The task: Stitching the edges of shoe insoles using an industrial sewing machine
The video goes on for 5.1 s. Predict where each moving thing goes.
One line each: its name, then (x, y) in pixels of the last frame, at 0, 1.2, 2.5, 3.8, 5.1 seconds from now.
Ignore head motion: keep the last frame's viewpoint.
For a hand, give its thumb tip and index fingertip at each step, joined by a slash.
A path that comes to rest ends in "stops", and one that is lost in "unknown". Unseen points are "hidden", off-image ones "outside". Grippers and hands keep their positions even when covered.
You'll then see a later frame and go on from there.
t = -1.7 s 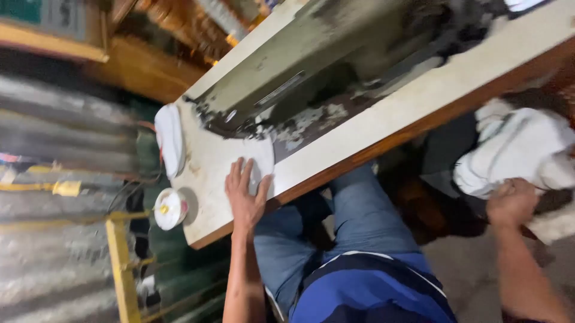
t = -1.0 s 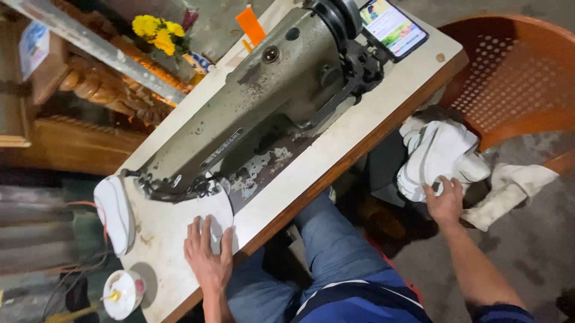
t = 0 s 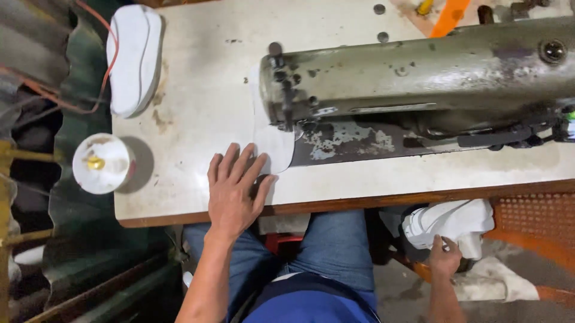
white shoe insole: (270, 130) (255, 119) (251, 111) (258, 97) (256, 89)
white shoe insole: (456, 221) (428, 234) (278, 215) (285, 206) (279, 197)
left hand: (272, 176)/(265, 158) (261, 170)/(254, 152) (268, 181)/(265, 160) (259, 151)/(265, 140) (266, 153)/(263, 139)
right hand: (438, 235)/(441, 238) (430, 256)/(438, 247) (304, 253)/(286, 245) (317, 237)/(297, 234) (302, 230)/(285, 222)

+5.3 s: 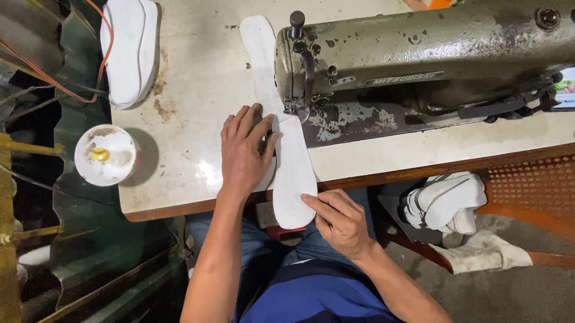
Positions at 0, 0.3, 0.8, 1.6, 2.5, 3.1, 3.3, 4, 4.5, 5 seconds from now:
white shoe insole: (264, 69) (264, 68) (262, 66) (252, 74) (224, 77) (151, 5) (133, 31) (130, 50) stops
white shoe insole: (294, 172) (291, 170) (291, 167) (287, 159) (287, 151) (290, 147) (289, 144) (286, 133) stops
left hand: (276, 134)/(272, 119) (276, 133)/(272, 117) (278, 130)/(268, 112) (264, 127)/(243, 120) (232, 129)/(216, 117) (159, 71)/(157, 70) (158, 82)/(138, 64) (285, 193)/(272, 166) (285, 191)/(274, 165) (286, 184)/(275, 156)
right hand: (318, 203)/(302, 195) (314, 203)/(298, 195) (313, 200)/(299, 191) (308, 191)/(293, 187) (305, 172)/(301, 159) (306, 170)/(306, 159) (305, 171)/(304, 159) (302, 166)/(298, 156) (302, 165)/(298, 160) (304, 164)/(300, 153)

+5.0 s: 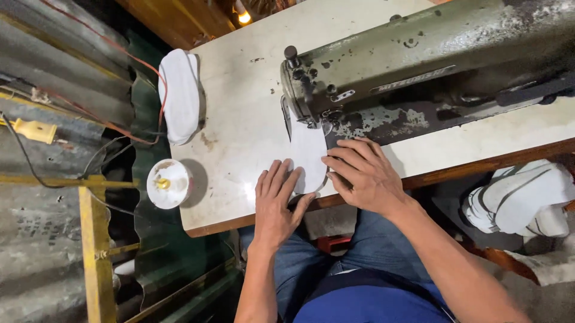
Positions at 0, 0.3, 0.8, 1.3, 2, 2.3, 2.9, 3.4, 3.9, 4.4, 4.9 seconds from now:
white shoe insole: (307, 144) (307, 142) (306, 138) (304, 137) (303, 135) (303, 135) (302, 135) (301, 133) (291, 124) (280, 114) (275, 121)
left hand: (314, 194)/(301, 169) (314, 191)/(300, 166) (309, 182)/(299, 160) (309, 177)/(299, 155) (305, 168)/(298, 145) (304, 164)/(297, 140) (304, 158)/(295, 135) (293, 142)/(290, 130) (290, 132)/(285, 118) (291, 133)/(283, 117) (291, 139)/(281, 123)
right hand: (328, 174)/(323, 163) (330, 173)/(323, 162) (330, 171)/(325, 154) (328, 167)/(323, 146) (326, 167)/(322, 141) (327, 166)/(322, 138) (329, 160)/(322, 137) stops

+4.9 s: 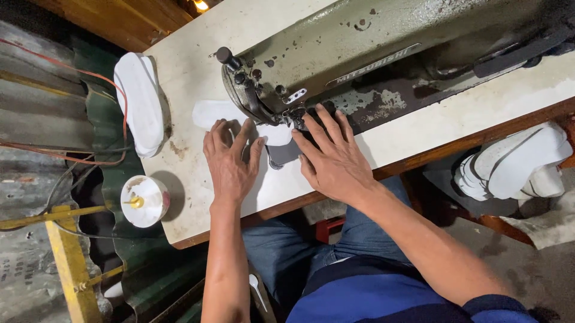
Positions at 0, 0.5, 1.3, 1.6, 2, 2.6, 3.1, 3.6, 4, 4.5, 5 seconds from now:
white shoe insole: (241, 123) (242, 131) (247, 141) (251, 146) (258, 153) (279, 170) (284, 169) (285, 165) (284, 160) (282, 156) (281, 152)
left hand: (263, 139)/(251, 122) (265, 147)/(249, 129) (261, 158)/(244, 142) (258, 166)/(245, 152) (264, 177)/(250, 162) (289, 201)/(277, 186) (311, 218)/(289, 187) (312, 217)/(291, 185) (310, 212)/(290, 182) (307, 207)/(288, 179) (303, 202)/(286, 177)

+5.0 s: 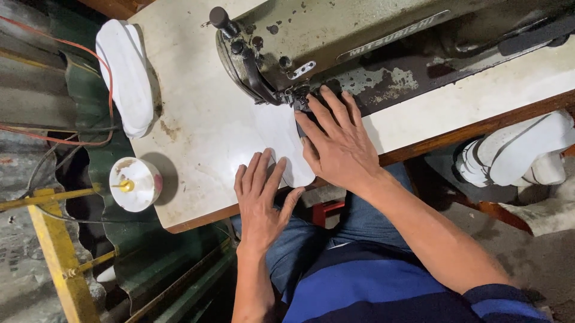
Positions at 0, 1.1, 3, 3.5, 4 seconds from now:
white shoe insole: (281, 134) (281, 128) (268, 121) (266, 112) (262, 105)
left hand: (303, 188)/(286, 161) (306, 180)/(287, 152) (308, 169)/(281, 146) (308, 161)/(281, 141) (302, 157)/(277, 133)

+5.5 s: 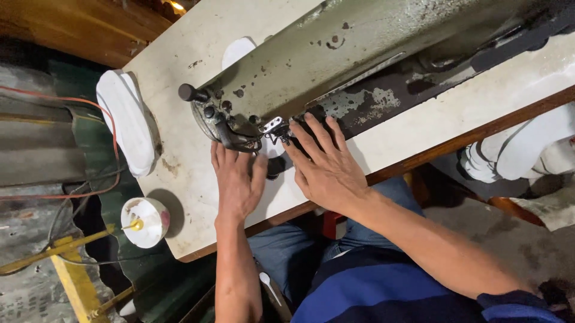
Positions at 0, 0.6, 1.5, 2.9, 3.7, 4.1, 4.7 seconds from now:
white shoe insole: (267, 144) (221, 58) (220, 141) (259, 181) (282, 175) (280, 172) (277, 165)
left hand: (262, 158)/(258, 140) (239, 132)/(236, 117) (243, 159)/(229, 143) (278, 207)/(258, 189) (310, 221)/(293, 200) (302, 216)/(287, 196) (291, 207)/(280, 188)

